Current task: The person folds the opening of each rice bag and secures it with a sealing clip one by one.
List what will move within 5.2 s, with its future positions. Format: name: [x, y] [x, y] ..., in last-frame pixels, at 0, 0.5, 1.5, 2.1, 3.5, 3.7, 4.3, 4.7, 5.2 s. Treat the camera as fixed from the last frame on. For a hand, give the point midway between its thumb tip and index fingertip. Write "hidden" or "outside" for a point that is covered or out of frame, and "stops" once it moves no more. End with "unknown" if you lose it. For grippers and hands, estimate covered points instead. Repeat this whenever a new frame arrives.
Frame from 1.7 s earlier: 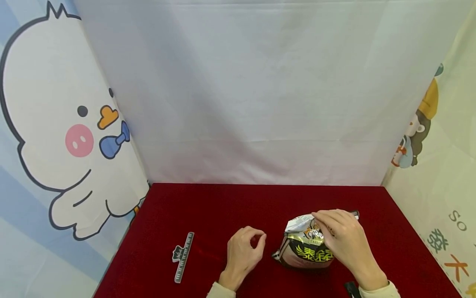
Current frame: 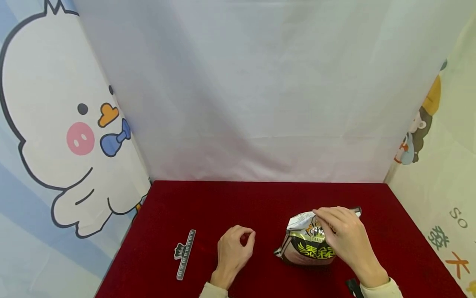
left hand: [251, 228] [249, 228] [243, 227] [239, 227] [228, 230] [226, 230] [214, 232] [207, 232] [204, 233]

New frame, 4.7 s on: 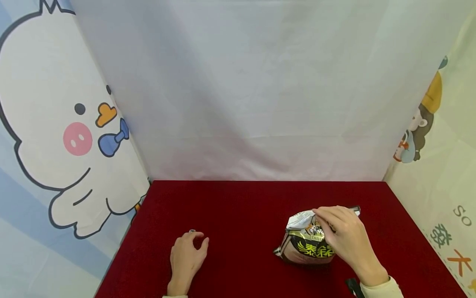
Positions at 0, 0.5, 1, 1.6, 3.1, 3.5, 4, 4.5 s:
white and black sealing clip: [192, 231] [192, 231] [192, 231] [185, 243] [185, 251] [184, 246] [183, 231] [186, 232]
left hand: [206, 232] [203, 233] [194, 233] [185, 235] [185, 238] [186, 240] [183, 231] [188, 236]

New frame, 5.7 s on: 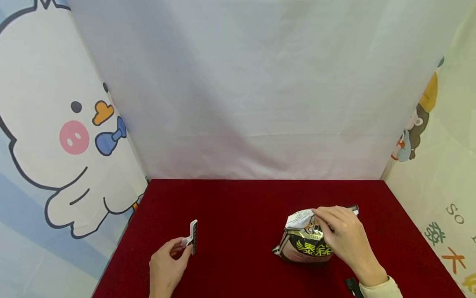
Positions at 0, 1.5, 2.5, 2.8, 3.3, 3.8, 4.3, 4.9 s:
white and black sealing clip: [192, 238] [200, 230] [206, 226] [210, 225] [213, 223] [218, 223] [225, 222] [229, 221]
left hand: [190, 235] [195, 229] [202, 226] [205, 226] [209, 223] [214, 223] [220, 223] [223, 222]

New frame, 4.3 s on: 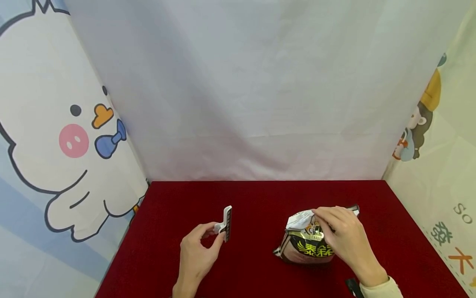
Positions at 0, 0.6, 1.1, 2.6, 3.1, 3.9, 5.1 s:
white and black sealing clip: [225, 224] [230, 223] [235, 222] [254, 223] [260, 223] [269, 222] [285, 225]
left hand: [220, 225] [224, 224] [228, 224] [247, 224] [252, 224] [260, 223] [274, 223]

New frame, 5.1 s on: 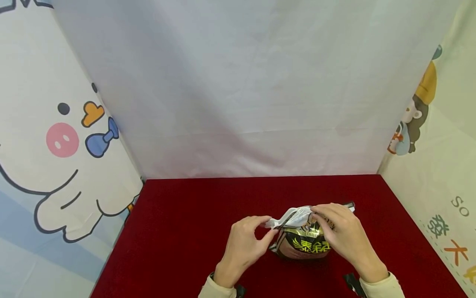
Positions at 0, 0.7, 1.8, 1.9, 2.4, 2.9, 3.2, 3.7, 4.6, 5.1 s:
left hand: [269, 221] [273, 220] [276, 218] [276, 218] [275, 218] [277, 220] [278, 219] [278, 219] [279, 219] [282, 218]
right hand: [305, 210] [304, 210] [305, 210] [305, 210] [304, 210] [304, 210] [305, 210] [314, 208] [319, 207] [320, 207]

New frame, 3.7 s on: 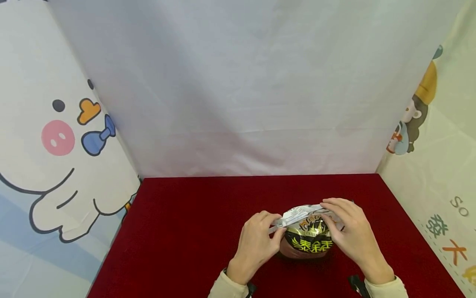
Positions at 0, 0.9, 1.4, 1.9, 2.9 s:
left hand: [277, 219] [278, 219] [281, 219] [286, 215] unknown

